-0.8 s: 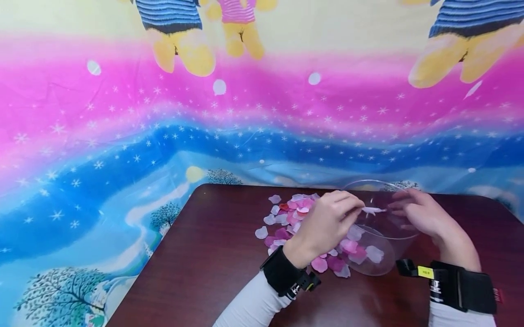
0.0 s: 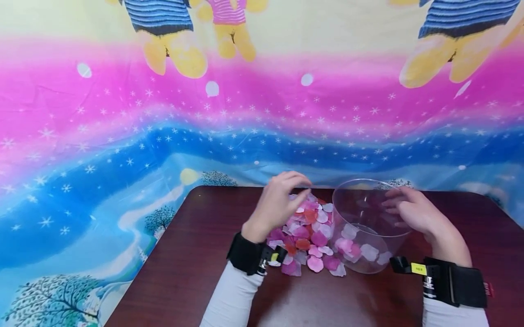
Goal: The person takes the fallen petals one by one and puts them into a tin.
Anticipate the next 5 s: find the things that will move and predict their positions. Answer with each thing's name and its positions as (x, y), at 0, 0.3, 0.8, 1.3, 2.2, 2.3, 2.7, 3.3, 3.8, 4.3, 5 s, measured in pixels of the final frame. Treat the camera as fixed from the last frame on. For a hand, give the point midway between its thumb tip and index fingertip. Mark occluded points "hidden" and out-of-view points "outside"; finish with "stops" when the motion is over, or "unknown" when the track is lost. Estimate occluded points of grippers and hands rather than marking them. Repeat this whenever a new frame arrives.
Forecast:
small white petal: (270, 211) (270, 211) (270, 211) (273, 215) (276, 202) (280, 199) (307, 190) (350, 207) hidden hidden hidden
left hand: (313, 190) (285, 187) (277, 213) (279, 220) (278, 203) (281, 200) (307, 192) (349, 213) (328, 200) (298, 196) (301, 236)

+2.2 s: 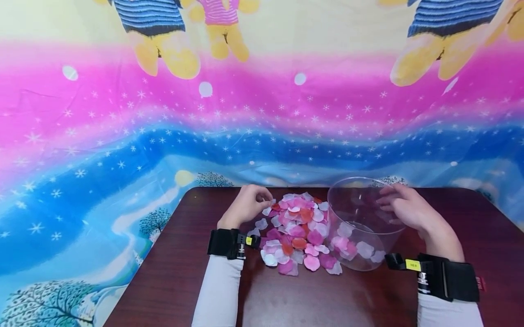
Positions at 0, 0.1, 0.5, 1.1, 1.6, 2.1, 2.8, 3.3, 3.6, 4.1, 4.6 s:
small white petal: (271, 202) (275, 198) (301, 189) (344, 205) hidden hidden hidden hidden hidden hidden hidden
pale pink petal: hidden hidden hidden hidden hidden hidden hidden (293, 220) (290, 212) (286, 204) (316, 196)
left hand: (274, 203) (277, 199) (302, 191) (344, 211) (323, 199) (293, 195) (298, 235) (290, 227) (291, 220) (289, 204) (315, 198)

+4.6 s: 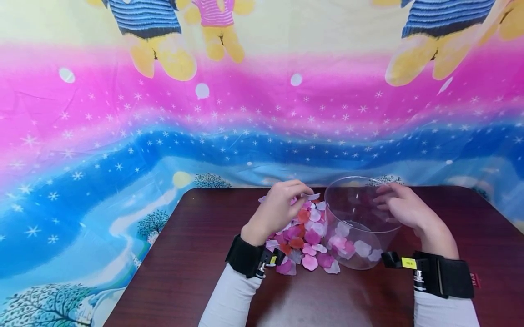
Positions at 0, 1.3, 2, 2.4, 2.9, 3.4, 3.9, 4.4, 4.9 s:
pale pink petal: (314, 196) (335, 220) (335, 220) (335, 220) (335, 220) (335, 220) (335, 220) hidden hidden
magenta petal: hidden hidden hidden hidden (290, 225) (278, 203) (304, 191) (347, 207) (351, 213)
left hand: (312, 198) (288, 198) (290, 234) (292, 237) (291, 231) (281, 200) (303, 190) (345, 207) (339, 204)

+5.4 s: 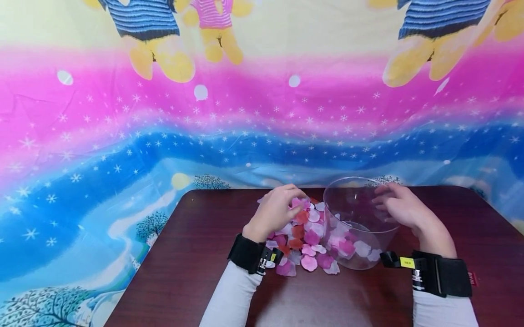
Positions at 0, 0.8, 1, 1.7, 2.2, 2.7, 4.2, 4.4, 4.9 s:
white-lilac petal: (318, 230) (318, 230) (319, 230) (319, 226) (305, 207) (309, 188) hidden hidden hidden
left hand: (308, 204) (318, 232) (318, 234) (317, 228) (308, 212) (309, 195) (306, 196) (294, 197) (295, 210)

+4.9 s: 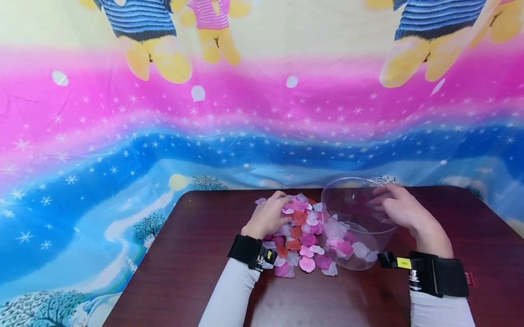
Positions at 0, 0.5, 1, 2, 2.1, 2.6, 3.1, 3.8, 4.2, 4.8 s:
coral and pink petal: hidden hidden hidden (292, 216) (291, 215) (287, 211) (291, 202) (330, 196) (346, 209) (337, 243)
left hand: (293, 210) (296, 214) (293, 220) (290, 219) (290, 217) (287, 208) (290, 200) (323, 199) (337, 209) (328, 204)

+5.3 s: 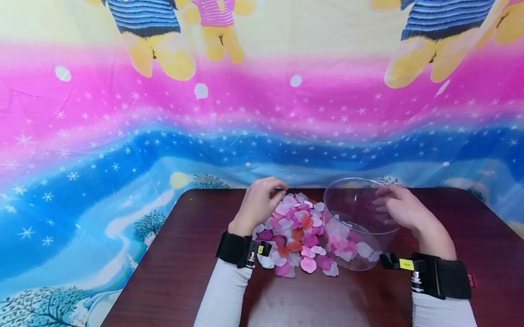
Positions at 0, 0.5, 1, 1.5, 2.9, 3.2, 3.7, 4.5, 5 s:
red petal: (307, 221) (307, 221) (306, 222) (302, 213) (340, 217) (338, 221) hidden hidden hidden
left hand: (289, 192) (302, 212) (306, 222) (299, 211) (338, 216) (338, 214) (315, 202) (298, 218) (297, 226)

